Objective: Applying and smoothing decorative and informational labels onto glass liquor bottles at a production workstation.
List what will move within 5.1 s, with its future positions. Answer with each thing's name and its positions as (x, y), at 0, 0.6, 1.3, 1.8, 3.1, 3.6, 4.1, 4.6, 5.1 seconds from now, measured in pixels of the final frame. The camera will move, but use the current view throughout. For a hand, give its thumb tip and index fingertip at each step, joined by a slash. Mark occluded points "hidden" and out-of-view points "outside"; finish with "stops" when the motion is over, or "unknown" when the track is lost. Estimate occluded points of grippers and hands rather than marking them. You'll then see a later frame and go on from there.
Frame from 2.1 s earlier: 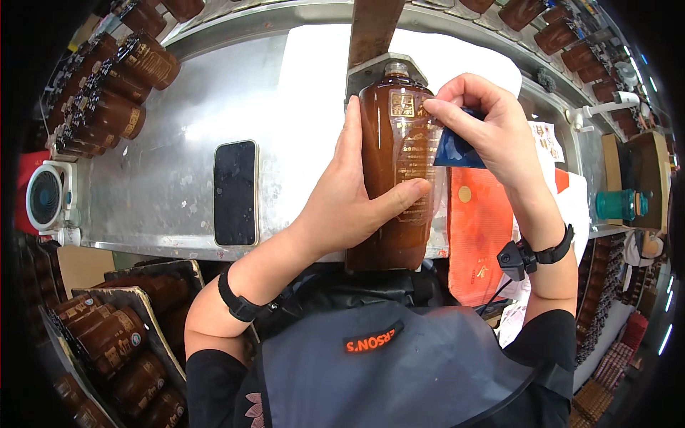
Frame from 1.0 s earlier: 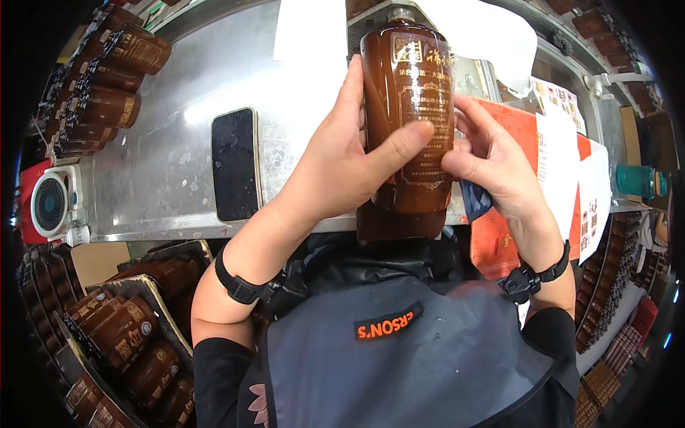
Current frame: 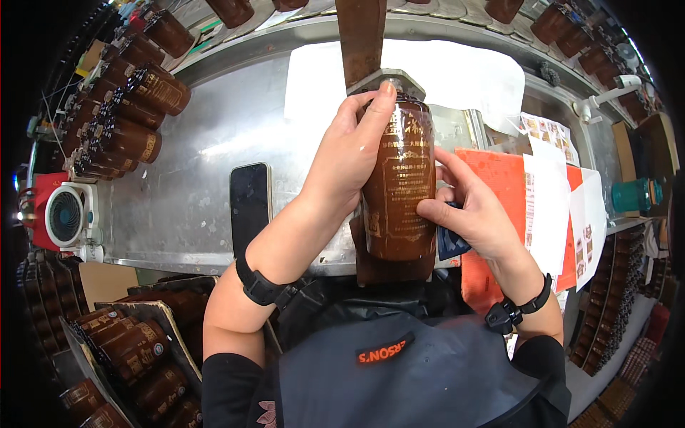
blue plastic scraper: (451, 242) (450, 240) (460, 237) (460, 239) (458, 237) (460, 231) (467, 225) (464, 227) (461, 226)
left hand: (394, 95)/(386, 100) (416, 125)/(380, 100) (372, 129)/(382, 115) (400, 163)/(395, 125) (399, 177)/(387, 140) (399, 169)/(397, 135) (400, 170)/(406, 136) (401, 170)/(405, 136) (398, 168)/(400, 135)
right hand: (418, 208)/(422, 152) (416, 208)/(423, 151) (429, 197)/(425, 151) (430, 200)/(427, 150) (422, 204)/(419, 150) (430, 193)/(424, 148) (440, 190)/(434, 156) (439, 189)/(430, 152) (436, 184)/(428, 148)

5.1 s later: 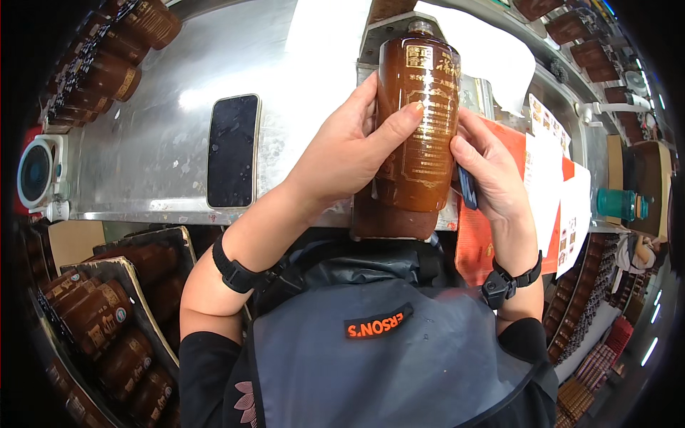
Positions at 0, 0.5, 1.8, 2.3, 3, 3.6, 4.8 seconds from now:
brown glass bottle with gold text: (416, 120) (416, 118) (405, 135) (406, 147) (400, 121) (419, 122) (414, 129)
blue plastic scraper: (468, 187) hidden (433, 106) (414, 71) (436, 144) (465, 205) hidden
left hand: (422, 110)/(419, 81) (416, 104)/(419, 82) (416, 164)/(385, 82) (411, 164)/(386, 87) (389, 211)/(364, 86) (398, 202)/(387, 83) (393, 205)/(382, 86)

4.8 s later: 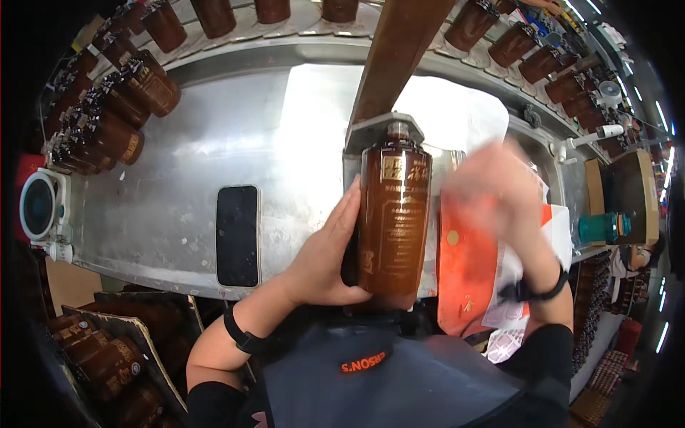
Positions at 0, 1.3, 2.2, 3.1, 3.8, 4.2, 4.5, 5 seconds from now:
brown glass bottle with gold text: (394, 217) (395, 211) (393, 206) (386, 232) hidden hidden hidden hidden
blue plastic scraper: hidden (421, 179) (473, 124) (522, 249) (542, 243) (551, 240) (558, 238) (476, 29)
left hand: (380, 280)/(365, 183) (371, 273)/(368, 183) (369, 275)/(364, 184) (377, 153)/(404, 169) unknown
right hand: (461, 181)/(450, 166) (435, 215)/(417, 205) (448, 161)/(438, 145) (509, 263)/(515, 245) unknown

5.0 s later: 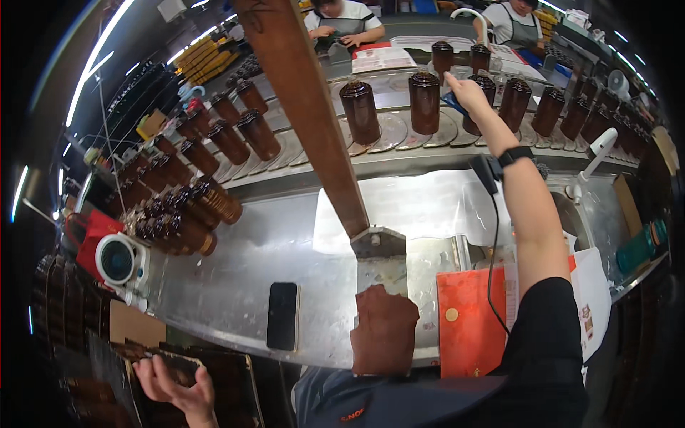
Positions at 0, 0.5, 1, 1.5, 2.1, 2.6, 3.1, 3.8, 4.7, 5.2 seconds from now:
blue plastic scraper: (454, 102) (459, 117) (461, 260) (519, 208) (530, 196) (510, 195) (469, 185) (472, 193) (493, 196) (438, 192)
brown glass bottle: (425, 104) (444, 112) (394, 301) (367, 309) (372, 303) stops
white cover paper sheet: (405, 209) (405, 209) (405, 209) (405, 209) (416, 200) (457, 209) (402, 199) (440, 198) (403, 185) (358, 192)
printed decal sheet: hidden hidden hidden hidden hidden hidden hidden hidden (479, 221) (456, 213)
left hand: (197, 368)/(151, 358) (308, 317)/(277, 285) (408, 308)/(378, 232) (360, 289)/(364, 265) (341, 275)/(317, 227) (495, 190)/(473, 187) (446, 167)/(439, 174) (458, 174)/(449, 180) (391, 140)/(383, 131) (351, 287)/(350, 271)
right hand: (440, 77)/(448, 92) (442, 89)/(450, 83) (423, 226)/(425, 227) (505, 194)/(507, 204) (511, 178)/(512, 181) (474, 164)/(475, 171) (444, 161)/(441, 162) (450, 151)/(443, 173) (473, 173)/(486, 167) (412, 179)/(420, 177)

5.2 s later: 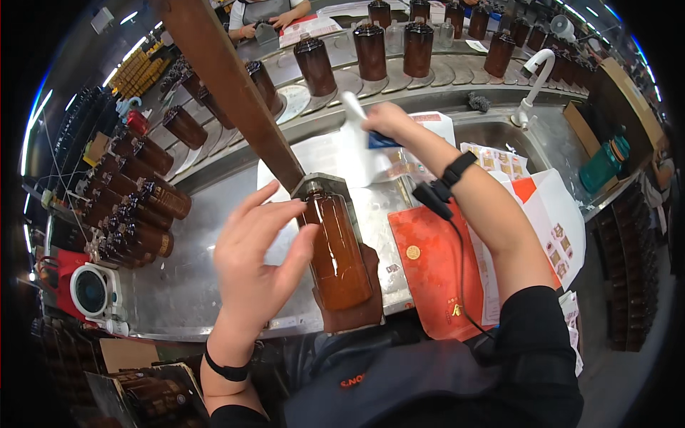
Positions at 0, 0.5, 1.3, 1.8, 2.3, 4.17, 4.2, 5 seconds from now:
blue plastic scraper: (382, 140) (473, 161) (490, 148) (464, 218) hidden (420, 294) (420, 294) (402, 298)
printed decal sheet: (401, 150) (386, 153) (377, 162) stops
label strip with green round emblem: hidden (434, 167) (449, 146) (411, 186) (345, 331) (362, 277) (363, 277) (367, 272)
left hand: (304, 230)/(299, 212) (255, 270)/(259, 258) (302, 283)/(289, 256) (348, 300)/(298, 235) (351, 365)/(359, 318) (328, 285)/(320, 291) (328, 285)/(319, 289) (329, 279)/(325, 238)
right hand: (353, 132)/(361, 130) (447, 149)/(461, 155) (473, 128)/(480, 126) (427, 174)/(424, 162) (394, 324)/(376, 319) (397, 259)/(393, 256) (397, 258)/(393, 255) (368, 273)/(369, 236)

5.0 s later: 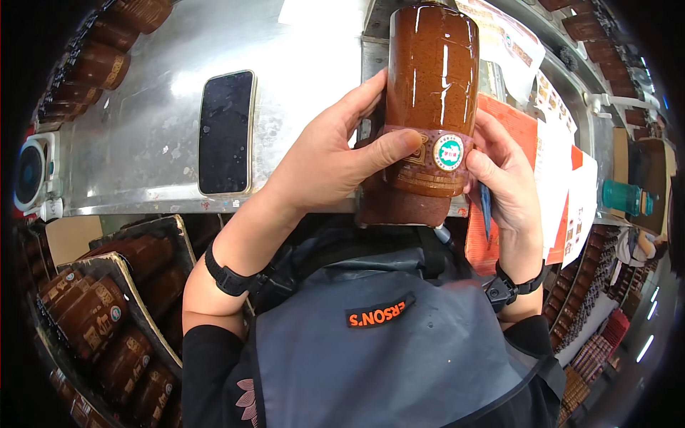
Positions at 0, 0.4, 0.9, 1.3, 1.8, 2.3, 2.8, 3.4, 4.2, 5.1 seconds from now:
blue plastic scraper: (485, 209) (484, 208) (482, 210) (486, 207) (484, 206) (481, 201) (477, 204) stops
label strip with green round emblem: (446, 153) (444, 153) (439, 153) (444, 153) (447, 151) (442, 151) (433, 150) (436, 152) (415, 151) (420, 153)
left hand: (417, 143)/(406, 80) (412, 141)/(399, 79) (417, 146)/(378, 63) (413, 155)/(381, 64) (414, 146)/(388, 64) (412, 152)/(384, 66) (409, 148)/(377, 67) unknown
right hand: (464, 158)/(457, 108) (464, 156)/(457, 106) (461, 160)/(452, 113) (467, 158)/(454, 113) (468, 157)/(454, 114) (467, 154)/(450, 113) (459, 150)/(446, 110) (461, 153)/(447, 112) (450, 150)/(439, 111) (452, 148)/(440, 110)

